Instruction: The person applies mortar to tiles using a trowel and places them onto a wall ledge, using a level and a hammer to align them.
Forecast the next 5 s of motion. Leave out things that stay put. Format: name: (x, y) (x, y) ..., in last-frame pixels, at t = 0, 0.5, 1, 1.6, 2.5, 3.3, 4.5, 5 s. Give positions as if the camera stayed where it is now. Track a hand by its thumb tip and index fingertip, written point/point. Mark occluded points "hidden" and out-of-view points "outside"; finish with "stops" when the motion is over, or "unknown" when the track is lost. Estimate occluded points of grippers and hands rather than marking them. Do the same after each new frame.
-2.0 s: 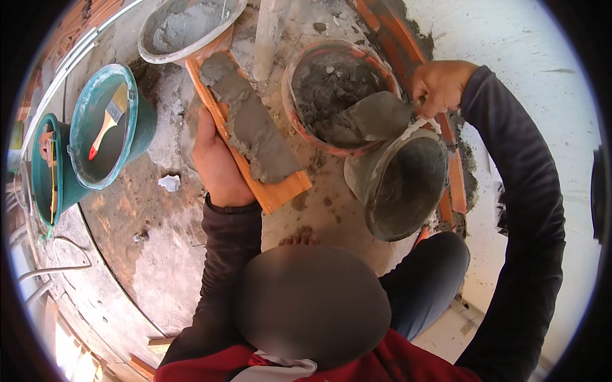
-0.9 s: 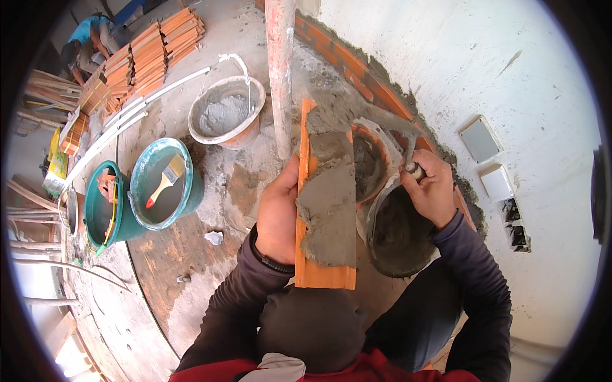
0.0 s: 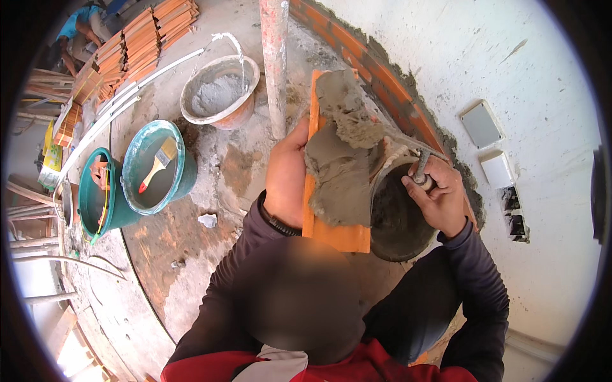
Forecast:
orange tile with mortar: (339, 162) (338, 159) (310, 145) (331, 153) (350, 137) (534, 215) (467, 310) (468, 307)
wooden-handled trowel: (406, 148) (394, 183) (439, 185) (427, 150) (427, 225) (442, 233) stops
left hand: (311, 118)/(345, 103) (309, 116)/(354, 103) (277, 112)/(307, 90) (309, 126)/(341, 112) (334, 103)/(375, 98) (555, 193)/(556, 207) (459, 291)/(463, 291) (461, 289)/(461, 291)
right hand: (408, 181)/(416, 178) (400, 201)/(404, 186) (442, 203)/(446, 196) (463, 171)/(478, 194) (449, 244)/(452, 242) (479, 295)/(495, 268) (467, 333)/(469, 325) (475, 322)/(475, 316)

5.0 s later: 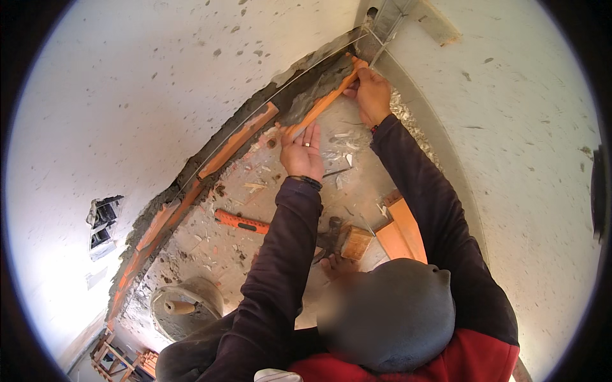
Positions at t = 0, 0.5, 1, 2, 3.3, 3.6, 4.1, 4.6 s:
orange tile with mortar: (323, 95) (319, 93) (319, 86) (314, 79) (313, 82) (316, 80) (320, 75) (311, 80)
left hand: (282, 132)/(292, 121) (279, 123)/(291, 119) (276, 119)/(299, 113) (268, 108)/(297, 118) (284, 99)/(301, 116) (289, 96)/(305, 113) (295, 89)/(306, 102) (288, 90)/(303, 100)
right hand: (360, 65)/(348, 63) (359, 57)/(351, 66) (343, 65)/(338, 69) (338, 76)/(354, 58) (363, 47)/(361, 41) (366, 47)/(366, 41) (365, 51)/(369, 45) (329, 65)/(352, 48)

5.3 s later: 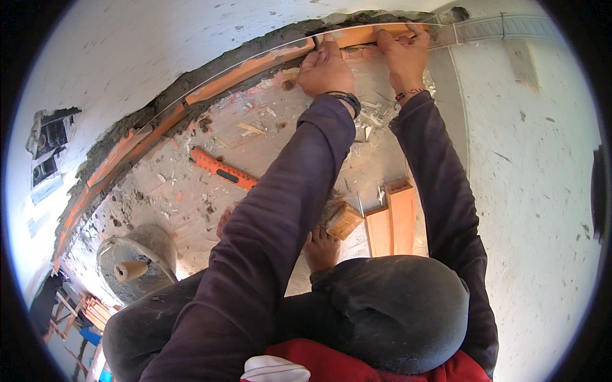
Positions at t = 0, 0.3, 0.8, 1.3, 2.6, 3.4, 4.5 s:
orange tile with mortar: (365, 34) (373, 34) (370, 35) (369, 35) (379, 38) stops
orange-handled hammer: (241, 180) (241, 180) (241, 180) (241, 180) (290, 191) (447, 112) (441, 95)
left hand: (324, 37)/(332, 49) (329, 39)/(334, 48) (323, 40)/(330, 47) (323, 38)/(331, 49) (323, 81)/(324, 63) (332, 43)/(342, 26) (330, 50)/(344, 31)
right hand: (376, 29)/(405, 24) (375, 30)/(406, 27) (381, 30)/(396, 38) (381, 28)/(394, 35) (309, 211)/(298, 180) (412, 135)/(425, 108) (409, 131)/(423, 104)

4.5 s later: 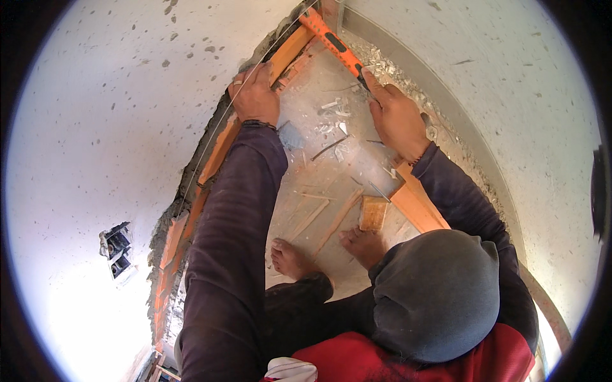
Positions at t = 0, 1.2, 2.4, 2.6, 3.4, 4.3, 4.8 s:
orange-handled hammer: (350, 60) (328, 98) (341, 97) (347, 101) (321, 104) (338, 79) (343, 76)
left hand: (273, 84)/(269, 63) (257, 95)/(249, 80) (263, 100)/(250, 85) (258, 111)/(241, 98) (263, 91)/(252, 87) (265, 91)/(256, 86) (268, 90)/(257, 85)
right hand: (374, 103)/(367, 71) (358, 128)/(341, 100) (374, 128)/(359, 98) (381, 142)/(370, 109) (359, 134)/(342, 105) (376, 115)/(364, 81) (378, 113)/(370, 81)

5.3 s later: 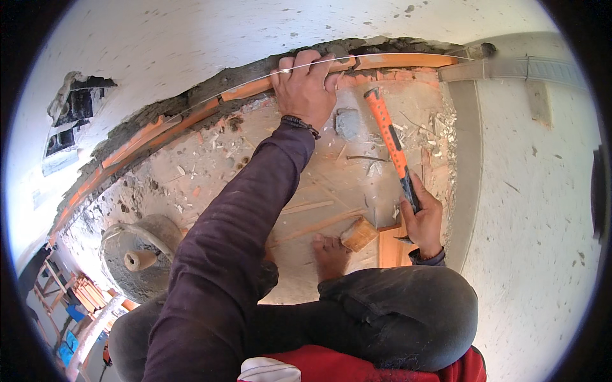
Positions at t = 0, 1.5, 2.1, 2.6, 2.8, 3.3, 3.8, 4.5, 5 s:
orange-handled hammer: (399, 162) (346, 193) (346, 193) (346, 193) (346, 193) (349, 193) (396, 143) (383, 131) (390, 131)
left hand: (335, 79)/(331, 59) (226, 89)/(238, 106) (225, 90)/(231, 109) (222, 89)/(237, 107) (225, 88)/(238, 106) (294, 99)/(274, 86) (299, 114)/(295, 79) (298, 114)/(295, 76) (302, 113)/(299, 75)
right hand: (404, 202)/(411, 173) (367, 84)/(368, 67) (353, 65)/(352, 54) (355, 65)/(357, 53) (360, 63)/(361, 52) (371, 206)/(367, 183) (406, 175)/(411, 145) (393, 160)/(397, 129) (399, 163)/(403, 133)

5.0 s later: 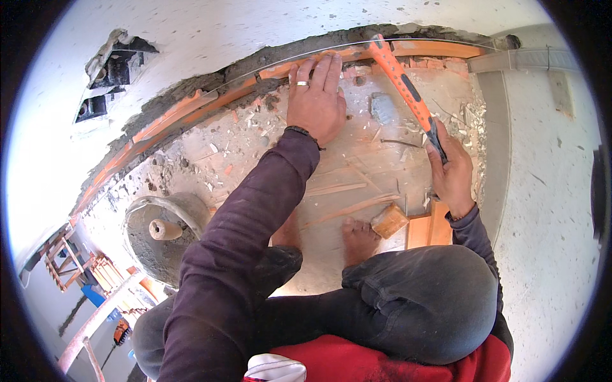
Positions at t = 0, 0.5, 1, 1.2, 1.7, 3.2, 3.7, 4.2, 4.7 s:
wooden-handled trowel: (167, 230) (167, 230) (167, 230) (167, 230) (167, 230) (167, 230) (170, 241) (212, 221) (163, 218)
orange-handled hammer: (424, 117) (394, 174) (375, 177) (375, 176) (389, 162) (344, 170) (320, 192) stops
grey mortar bucket with white handle: (164, 239) (164, 239) (164, 239) (164, 239) (164, 239) (168, 236) (182, 220) (197, 209) (196, 196)
left hand: (338, 95)/(336, 57) (329, 91)/(326, 63) (247, 266)/(265, 238) (178, 340)/(198, 332) (197, 315)/(204, 312) (169, 273)/(178, 260) (167, 265)/(164, 252) (157, 258)/(155, 240) (138, 239)/(143, 225)
right hand: (432, 149)/(436, 119) (417, 195)/(412, 172) (399, 189)/(393, 172) (398, 188)/(391, 171) (410, 184)/(407, 160) (374, 177)/(362, 159) (177, 219)/(167, 202) (258, 231)/(254, 207) (203, 256)/(195, 238)

